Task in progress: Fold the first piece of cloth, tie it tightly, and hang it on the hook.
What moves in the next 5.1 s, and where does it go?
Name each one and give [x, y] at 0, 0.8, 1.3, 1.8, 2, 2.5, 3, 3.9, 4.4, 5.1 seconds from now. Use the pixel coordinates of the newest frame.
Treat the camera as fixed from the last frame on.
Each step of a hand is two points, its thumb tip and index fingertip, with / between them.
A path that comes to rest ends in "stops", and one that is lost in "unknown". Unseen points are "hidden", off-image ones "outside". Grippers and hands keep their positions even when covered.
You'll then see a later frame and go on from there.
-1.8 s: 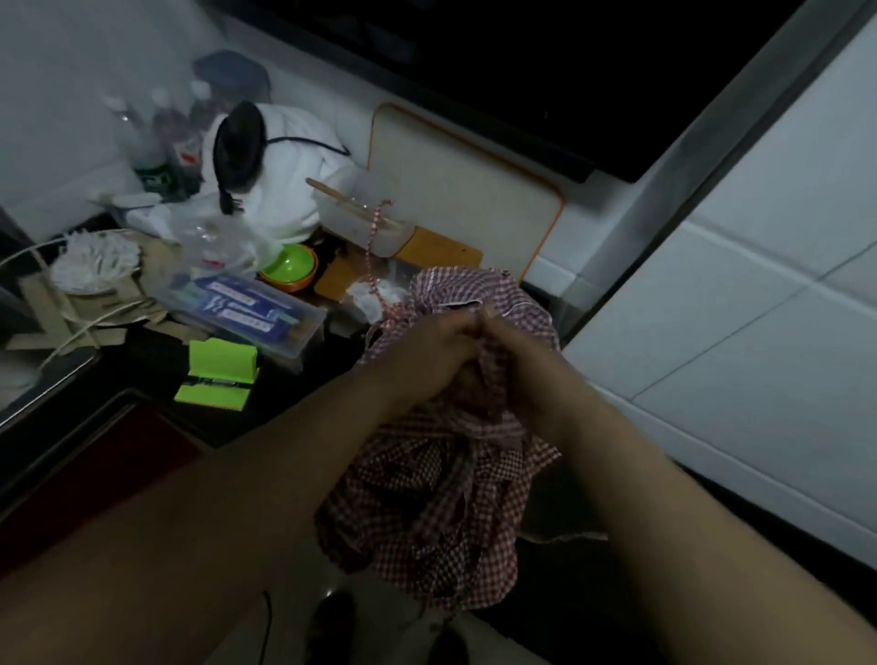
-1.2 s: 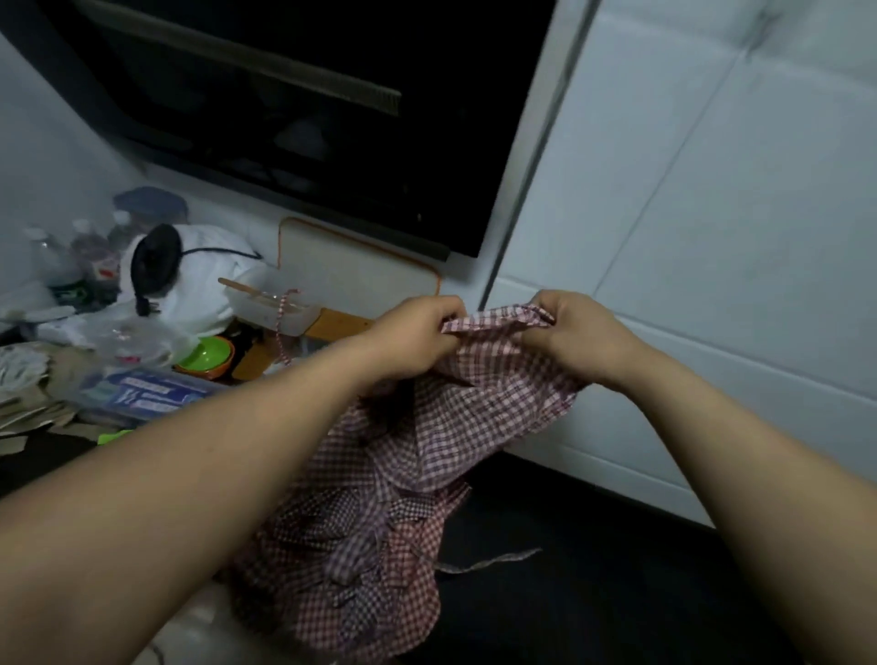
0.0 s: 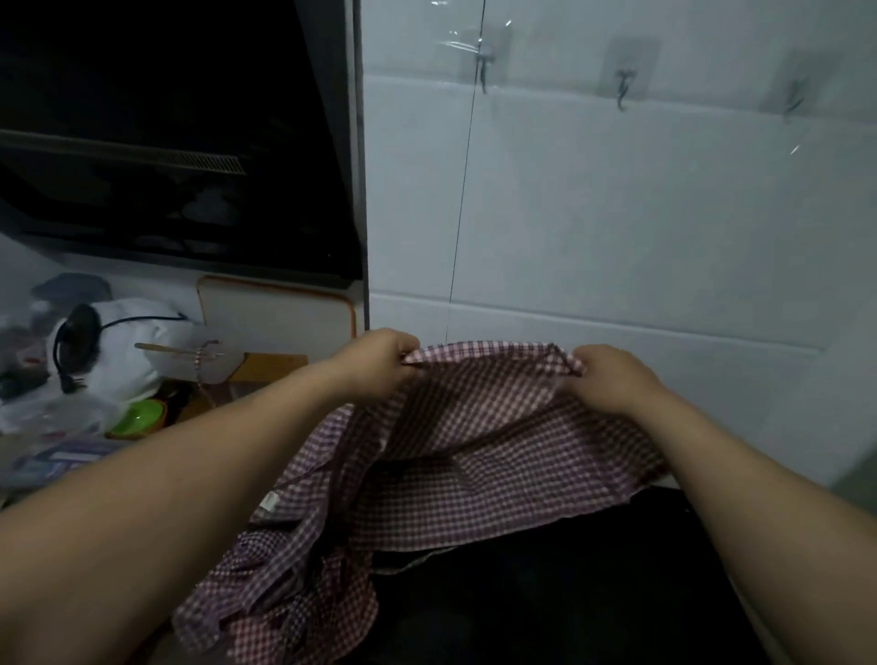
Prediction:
purple-red plaid apron with white-trimmed pocket: [452, 459] [437, 467] [452, 468] [485, 472] [525, 507] [534, 476] [565, 611] [620, 640] outside outside
left hand: [418, 372]/[407, 373] [416, 334]/[416, 314] [504, 395]/[494, 312] [544, 337]/[536, 341] [578, 380]/[590, 341] [646, 198]/[650, 230] [597, 402]/[605, 404] [446, 327]/[448, 344] [591, 439]/[617, 463] [564, 455]/[562, 489]
right hand: [550, 386]/[573, 385] [542, 336]/[544, 361] [532, 329]/[536, 335] [560, 363]/[553, 358] [575, 339]/[598, 335] [620, 449]/[619, 467] [631, 393]/[632, 418] [747, 397]/[746, 402] [598, 469]/[575, 439] [555, 449]/[555, 450]

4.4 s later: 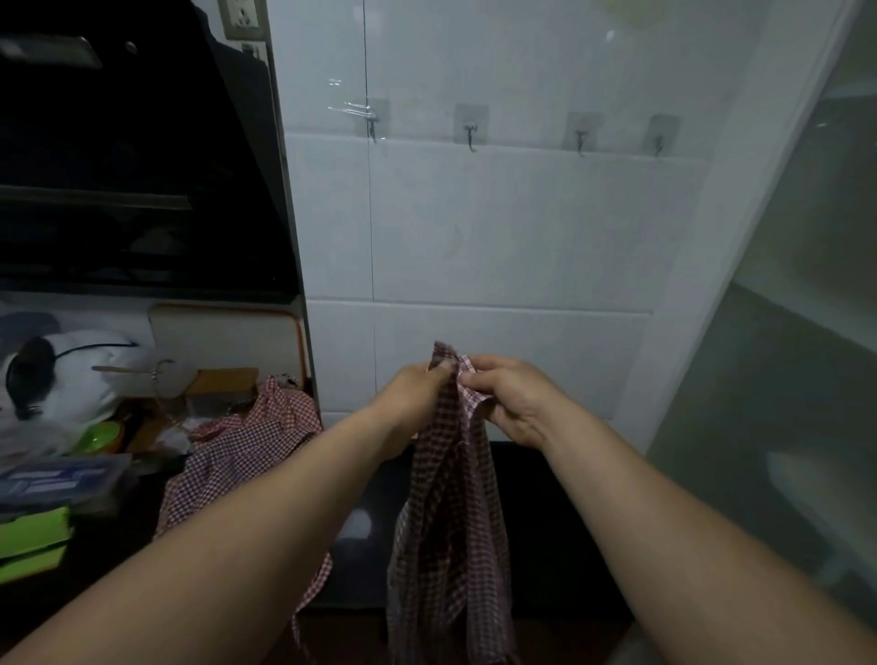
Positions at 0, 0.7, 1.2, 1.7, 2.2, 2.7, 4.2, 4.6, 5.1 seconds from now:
purple-red plaid apron with white-trimmed pocket: [449, 528] [427, 540] [406, 513] [341, 482] [390, 483] [400, 479] [396, 425] [420, 412] [398, 459]
left hand: [449, 365]/[469, 381] [432, 377]/[435, 402] [377, 373]/[392, 388] [292, 334]/[304, 343] [273, 356]/[301, 353] [283, 344]/[302, 337] [372, 316]/[380, 317] [315, 365]/[319, 362] [335, 390]/[326, 383]
right hand: [459, 387]/[445, 371] [434, 381]/[432, 380] [469, 370]/[454, 351] [436, 445]/[438, 446] [495, 352]/[494, 326] [492, 355]/[500, 367] [438, 231]/[434, 238] [558, 223]/[550, 233] [648, 320]/[639, 327]

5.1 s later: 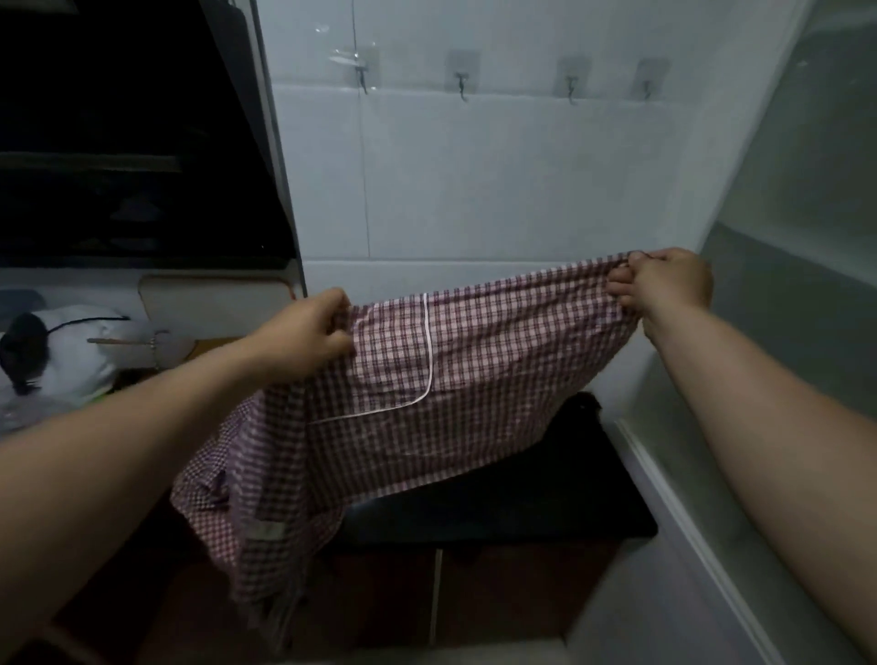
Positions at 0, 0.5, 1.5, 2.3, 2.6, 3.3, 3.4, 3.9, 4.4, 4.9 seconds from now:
purple-red plaid apron with white-trimmed pocket: [411, 398] [458, 457] [480, 471] [472, 457] [465, 449] [425, 455] [422, 455] [404, 455] [407, 452] [410, 441]
left hand: [347, 336]/[338, 330] [361, 398]/[352, 407] [438, 435]/[433, 430] [386, 480]/[363, 500] [341, 427]/[343, 434] [296, 411]/[278, 421] [287, 438]/[274, 441] [262, 446]/[260, 452] [255, 439]/[254, 426] [306, 439]/[310, 438]
right hand: [640, 257]/[632, 264] [659, 367]/[649, 378] [513, 422]/[514, 408] [390, 481]/[395, 488] [409, 458]/[408, 463] [337, 457]/[338, 454] [333, 453]/[337, 458] [292, 501]/[299, 505] [310, 475]/[310, 483] [331, 415]/[322, 441]

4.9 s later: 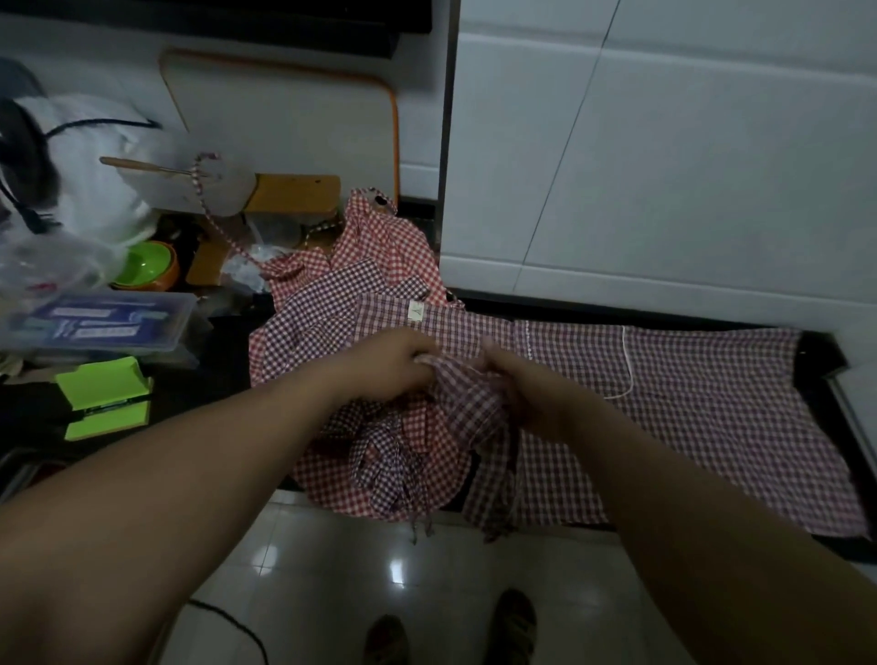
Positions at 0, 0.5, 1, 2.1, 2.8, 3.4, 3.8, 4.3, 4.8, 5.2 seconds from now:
purple-red plaid apron with white-trimmed pocket: [610, 411] [619, 414] [627, 416] [673, 413] [673, 419] [685, 416] [699, 431] [646, 438] [659, 435] [668, 410]
left hand: [436, 372]/[439, 368] [453, 350]/[442, 289] [418, 328]/[359, 310] [524, 289]/[510, 296] [506, 376]/[485, 384] [615, 503]/[589, 453] [606, 487]/[578, 474] [539, 348]/[534, 317] [540, 350]/[538, 334] [550, 346]/[553, 325]
right hand: [479, 343]/[455, 373] [526, 361]/[535, 364] [513, 404]/[508, 379] [564, 357]/[555, 384] [601, 360]/[610, 327] [638, 429]/[632, 408] [667, 487]/[649, 460] [760, 367]/[767, 378] [758, 374]/[767, 376] [799, 360]/[815, 357]

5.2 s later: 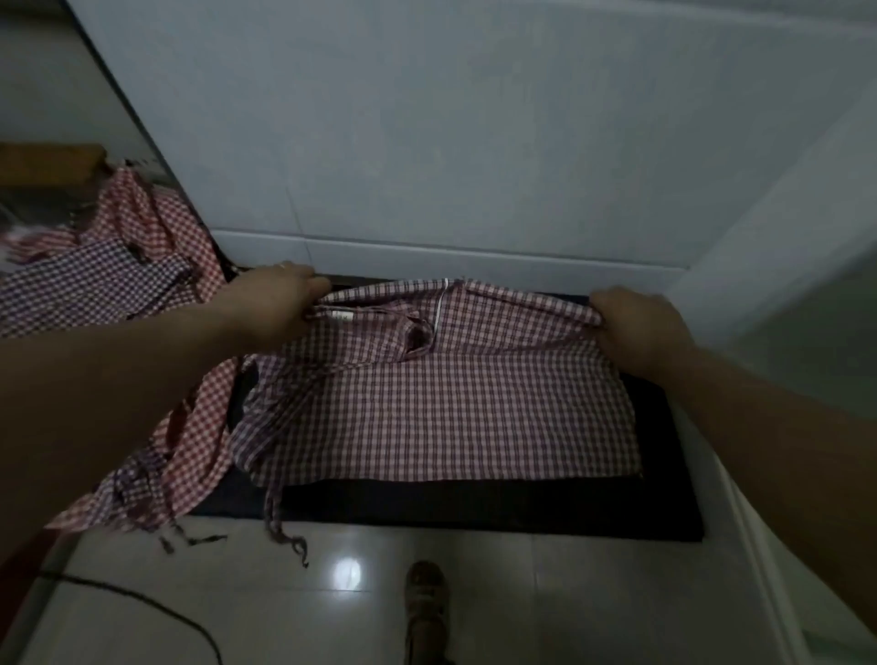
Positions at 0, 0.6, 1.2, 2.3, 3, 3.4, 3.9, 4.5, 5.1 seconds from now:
purple-red plaid apron with white-trimmed pocket: [445, 391] [451, 436] [447, 415] [468, 421] [457, 411] [444, 417] [473, 422] [490, 422] [475, 413]
left hand: [311, 326]/[317, 301] [340, 471]/[344, 425] [351, 440]/[359, 415] [374, 421]/[377, 381] [302, 409]/[292, 396] [278, 405]/[275, 394] [334, 391]/[344, 379] [378, 397]/[363, 407] [405, 375]/[404, 381]
right hand: [587, 329]/[601, 325] [602, 475]/[602, 448] [556, 457]/[560, 456] [440, 425]/[443, 391] [333, 431]/[337, 412] [311, 409]/[323, 403] [362, 393]/[369, 398] [390, 387]/[412, 410] [440, 369]/[427, 377]

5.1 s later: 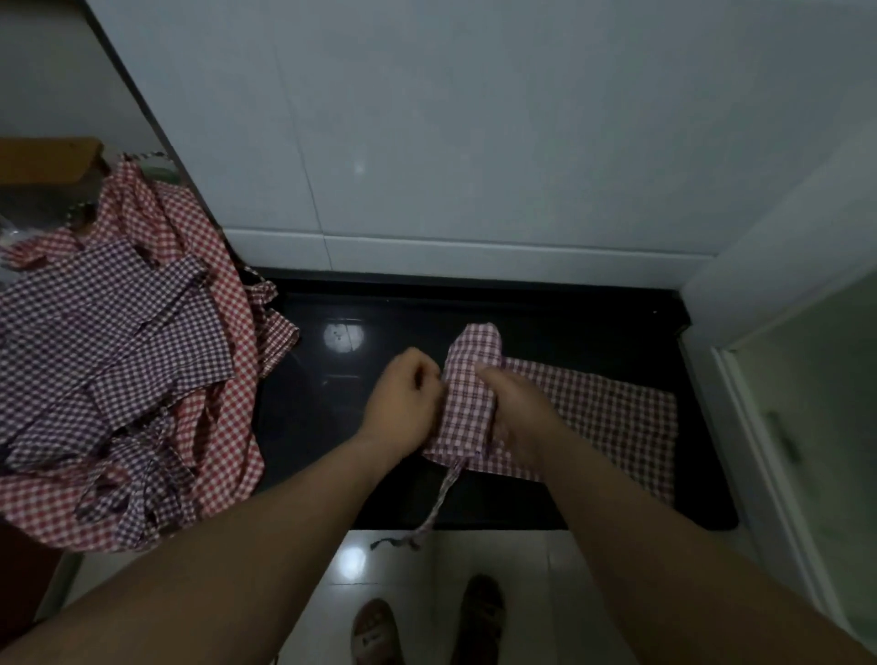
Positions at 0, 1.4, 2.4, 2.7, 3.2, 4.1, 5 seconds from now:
purple-red plaid apron with white-trimmed pocket: [514, 411] [533, 400] [556, 406] [552, 388] [537, 397] [545, 396] [526, 400]
left hand: [440, 375]/[440, 381] [533, 371]/[508, 382] [539, 387]/[525, 391] [542, 383]/[528, 376] [509, 357]/[494, 364] [538, 375]/[554, 390] [511, 418]/[513, 408]
right hand: [475, 368]/[460, 376] [534, 358]/[490, 374] [563, 388]/[567, 395] [546, 394]/[551, 409] [580, 394]/[585, 400] [565, 387]/[550, 383] [486, 504]/[507, 506]

